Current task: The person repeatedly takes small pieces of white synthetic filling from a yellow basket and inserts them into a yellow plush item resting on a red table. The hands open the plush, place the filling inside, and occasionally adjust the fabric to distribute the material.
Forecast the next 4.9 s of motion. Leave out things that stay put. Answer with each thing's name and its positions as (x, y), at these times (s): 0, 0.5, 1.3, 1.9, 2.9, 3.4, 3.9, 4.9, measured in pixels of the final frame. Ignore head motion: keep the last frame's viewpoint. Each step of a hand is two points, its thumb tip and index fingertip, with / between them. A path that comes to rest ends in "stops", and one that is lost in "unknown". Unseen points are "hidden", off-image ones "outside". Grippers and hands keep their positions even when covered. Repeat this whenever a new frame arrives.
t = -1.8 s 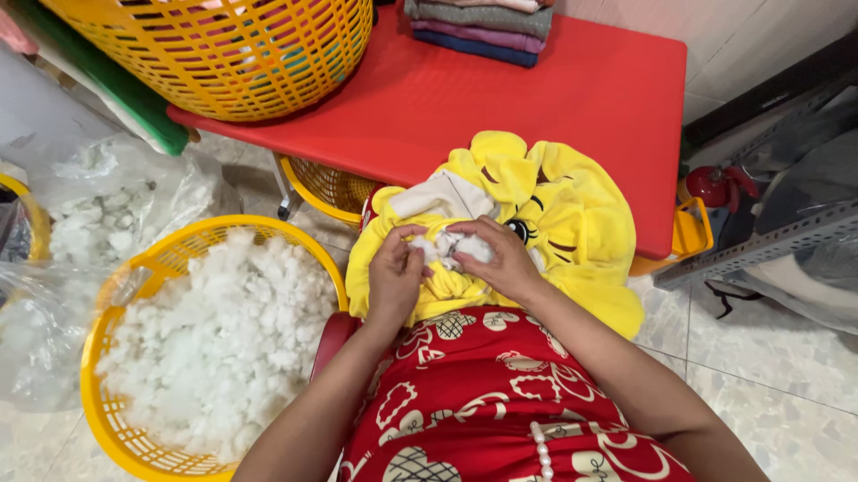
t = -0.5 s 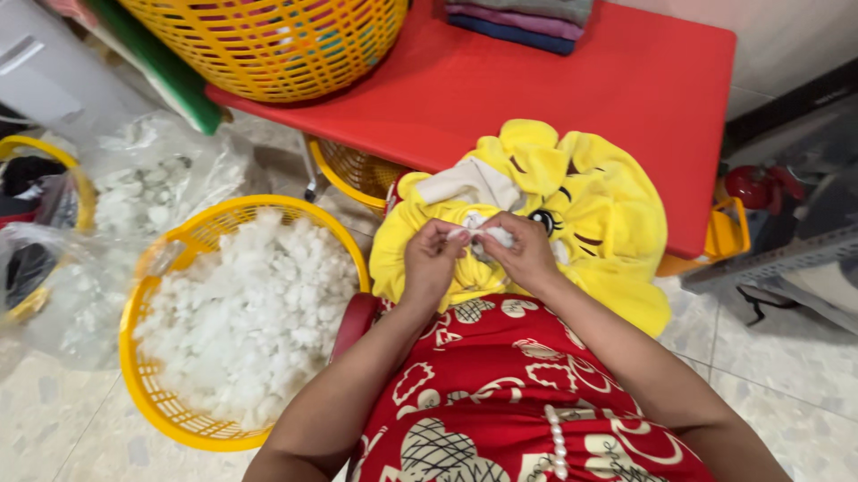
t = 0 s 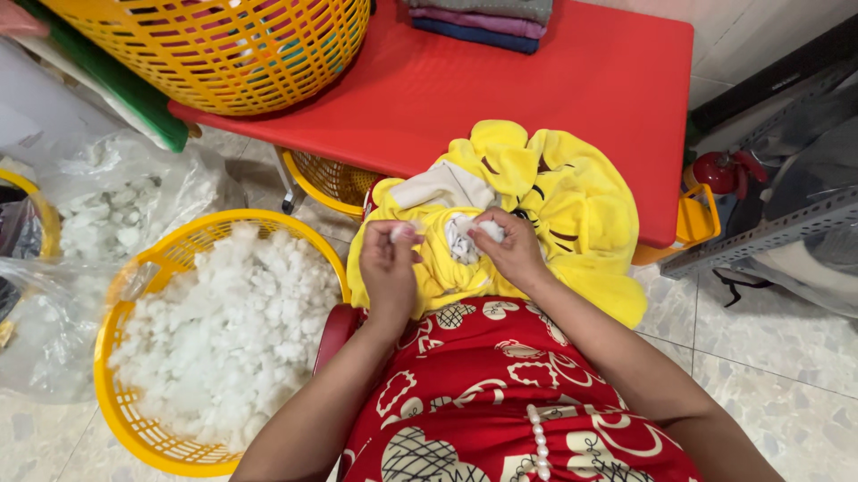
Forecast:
yellow plush toy cover: (503, 225) (505, 225) (504, 224) (502, 225) (502, 223) (505, 226) (500, 226) (486, 231)
wad of white filling: (491, 232) (488, 232) (492, 235) (494, 235) (494, 231) (500, 226) (503, 225) (484, 248)
small tuft of white filling: (402, 234) (413, 245) (428, 260) (434, 265) (412, 254) (401, 248) hidden hidden
left hand: (415, 230)/(412, 228) (447, 281)/(455, 270) (434, 264)/(437, 261) (442, 268)/(435, 267) (463, 271)/(469, 257) (425, 250)/(424, 245) (244, 329)/(194, 311) (462, 240)/(457, 221)
right hand: (469, 231)/(470, 227) (470, 233)/(472, 227) (472, 239)/(472, 231) (474, 240)/(474, 234) (474, 236)/(474, 230) (482, 235)/(483, 226) (486, 231)/(484, 224) (468, 261)/(457, 235)

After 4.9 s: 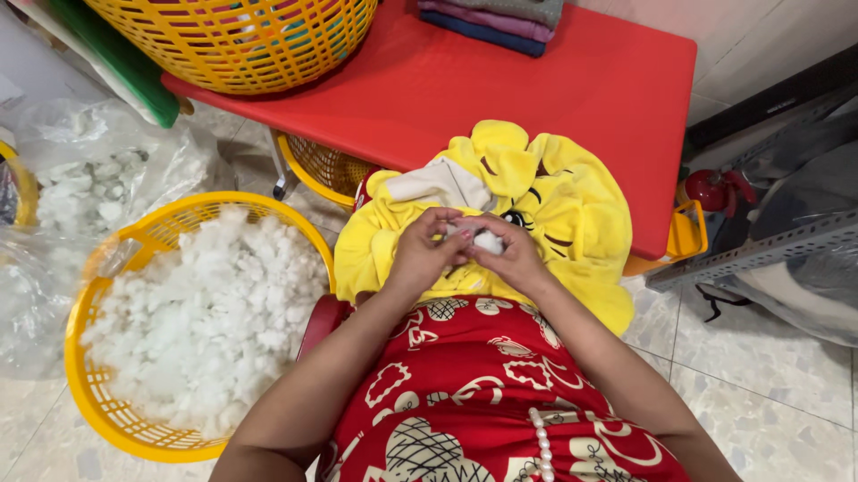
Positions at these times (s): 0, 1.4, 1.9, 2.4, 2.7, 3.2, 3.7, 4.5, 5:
wad of white filling: (488, 242) (509, 230) (496, 231) (508, 233) (502, 251) (492, 258) (495, 252) (495, 261) (493, 247)
small tuft of white filling: (450, 232) (418, 241) (431, 235) (409, 234) (437, 260) (433, 250) (436, 243) (438, 250) (448, 225)
left hand: (467, 233)/(462, 213) (448, 240)/(439, 229) (450, 236)/(449, 217) (430, 235)/(430, 229) (449, 265)/(448, 251) (452, 250)/(447, 246) (450, 243)/(460, 240) (448, 251)/(460, 245) (460, 230)/(449, 222)
right hand: (471, 254)/(461, 227) (485, 229)/(491, 204) (478, 238)/(473, 214) (485, 235)/(480, 219) (481, 257)/(475, 239) (472, 260)/(470, 248) (470, 254)/(465, 241) (475, 260)/(476, 250) (472, 247)/(483, 220)

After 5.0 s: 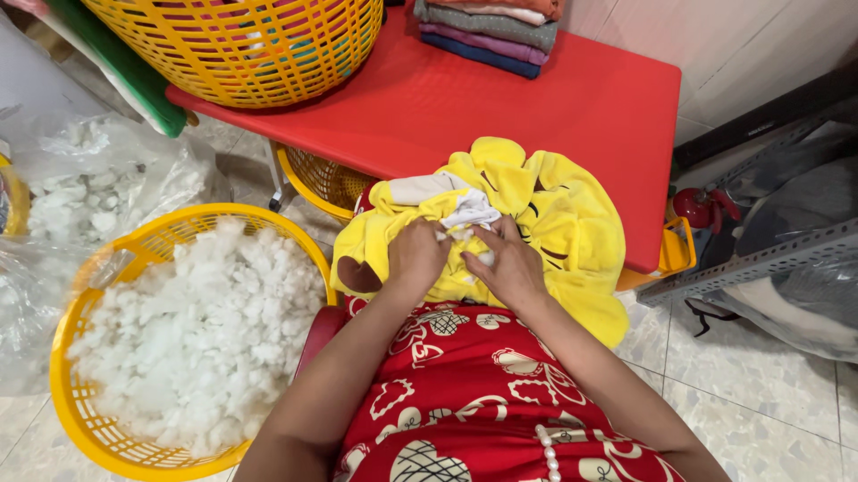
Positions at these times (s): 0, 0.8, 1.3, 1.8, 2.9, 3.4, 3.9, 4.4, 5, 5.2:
yellow plush toy cover: (485, 237) (488, 234) (486, 236) (480, 237) (489, 224) (496, 216) (499, 226) (491, 225) (500, 228) (502, 226)
wad of white filling: (485, 257) (470, 271) (479, 276) (485, 260) (513, 227) (512, 233) (508, 226) (514, 233) (505, 248) (497, 248)
small tuft of white filling: (441, 237) (447, 272) (424, 244) hidden hidden hidden hidden hidden hidden hidden
left hand: (453, 242)/(442, 234) (452, 238)/(464, 253) (433, 246)/(440, 240) (264, 303)/(254, 288) (286, 263)/(260, 223) (472, 255)/(467, 232) (417, 198)/(431, 194) (401, 195)/(412, 188) (395, 233)/(399, 235) (396, 246)/(402, 252)
right hand: (465, 258)/(475, 231) (454, 264)/(453, 247) (454, 279)/(449, 231) (461, 261)/(449, 225) (528, 211)/(513, 170) (519, 226)/(505, 181) (484, 226)/(483, 221) (501, 211)/(497, 203) (472, 252)/(477, 246) (471, 259)/(472, 247)

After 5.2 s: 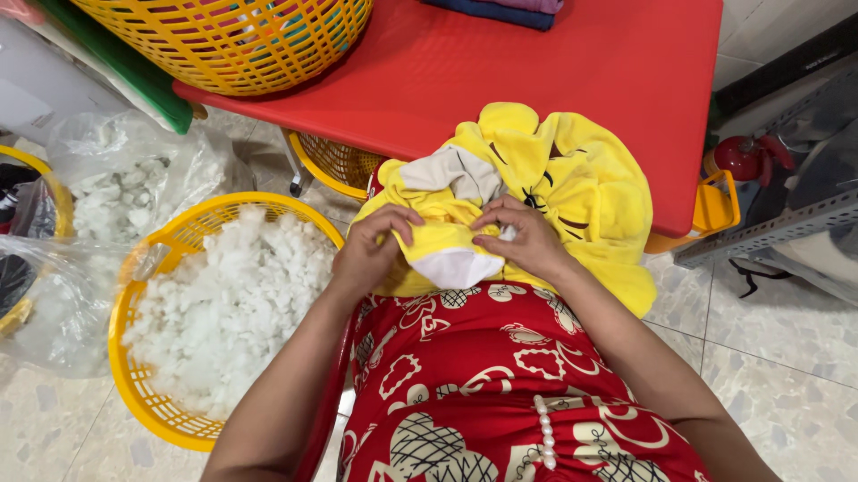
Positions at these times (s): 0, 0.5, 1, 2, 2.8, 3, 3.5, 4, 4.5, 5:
yellow plush toy cover: (509, 210) (503, 212) (495, 214) (497, 209) (493, 207) stops
wad of white filling: (507, 233) (512, 224) (532, 232) (540, 236) (538, 215) (523, 239) (518, 246) (526, 253) (514, 229) (514, 232)
left hand: (400, 238)/(406, 244) (411, 295)/(424, 280) (454, 289)/(445, 284) (440, 278)/(443, 268) (459, 221)/(452, 215) (466, 227)/(458, 204) (456, 278)/(450, 267) (440, 268)/(427, 263) (449, 272)/(439, 264) (451, 248)/(440, 234)
right hand: (480, 246)/(479, 234) (484, 232)/(488, 208) (521, 203)/(516, 197) (518, 205)/(512, 193) (511, 209)/(513, 197) (494, 238)/(487, 223) (501, 249)/(489, 242) (510, 257)/(513, 252) (479, 236)/(469, 231) (491, 229)/(482, 219)

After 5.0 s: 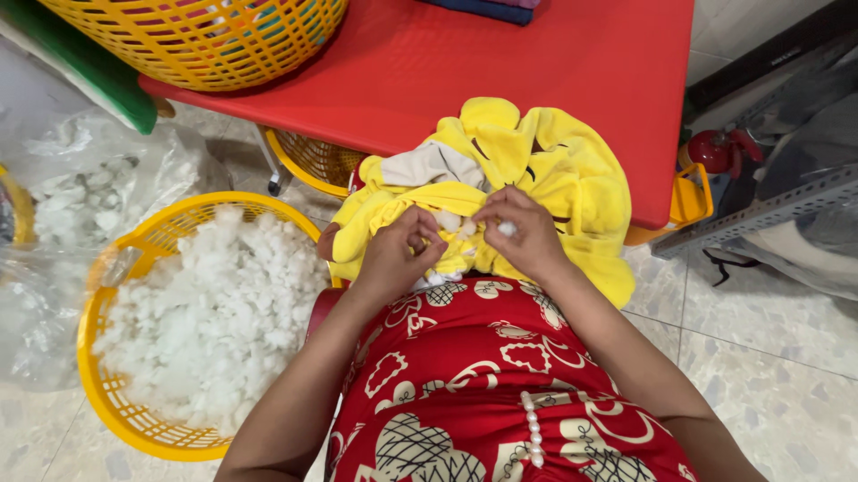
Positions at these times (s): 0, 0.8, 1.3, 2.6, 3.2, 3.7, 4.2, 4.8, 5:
yellow plush toy cover: (483, 201) (511, 206) (498, 205) (487, 204) stops
wad of white filling: (507, 229) (489, 223) (480, 224) (513, 201) (494, 221) (490, 231) (476, 235) (506, 217) (489, 224)
small tuft of white filling: hidden hidden hidden hidden (462, 216) (438, 206) (446, 211) (452, 213) (452, 217)
left hand: (444, 246)/(433, 232) (456, 221)/(452, 216) (447, 227)/(444, 221) (471, 211)/(468, 209) (471, 219)/(471, 210) (442, 207)/(447, 193) (455, 222)/(454, 193) (455, 223)/(459, 207) (460, 224)/(462, 212)
right hand: (484, 227)/(475, 216) (467, 229)/(462, 202) (459, 235)/(453, 212) (489, 204)/(492, 194) (471, 228)/(479, 208) (481, 241)/(470, 215) (454, 250)/(452, 201) (476, 217)/(478, 211) (466, 236)/(468, 212)

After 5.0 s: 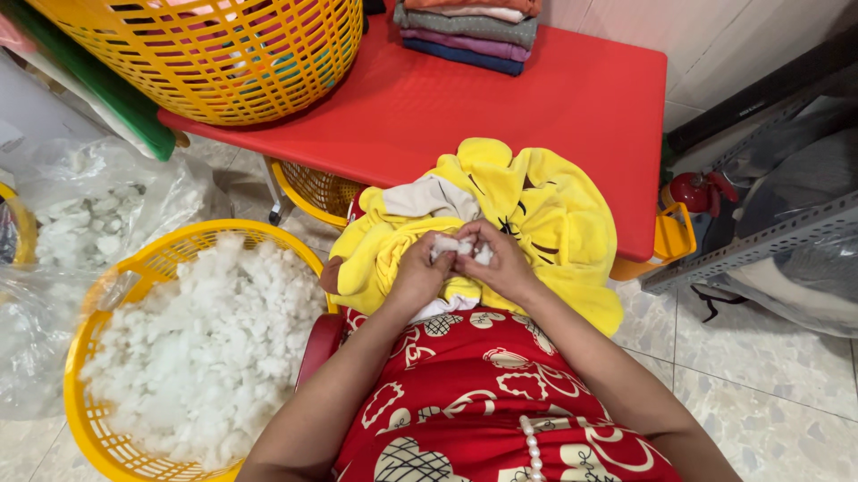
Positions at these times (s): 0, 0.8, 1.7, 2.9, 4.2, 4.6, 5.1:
yellow plush toy cover: (479, 236) (484, 237) (482, 236) (464, 236) (465, 239) (482, 227) (498, 237)
wad of white filling: (481, 253) (483, 258) (469, 251) (478, 241) (510, 240) (525, 255) (535, 263)
left hand: (453, 253)/(455, 242) (451, 243)/(450, 244) (437, 220)/(461, 231) (448, 236)/(452, 236) (445, 259)/(445, 235) (459, 248)/(437, 204) (441, 229)/(447, 223)
right hand: (459, 264)/(461, 242) (461, 262)/(467, 254) (447, 258)/(448, 239) (454, 242)/(459, 215) (485, 233)/(487, 234) (508, 222)/(496, 220) (499, 247)/(480, 232)

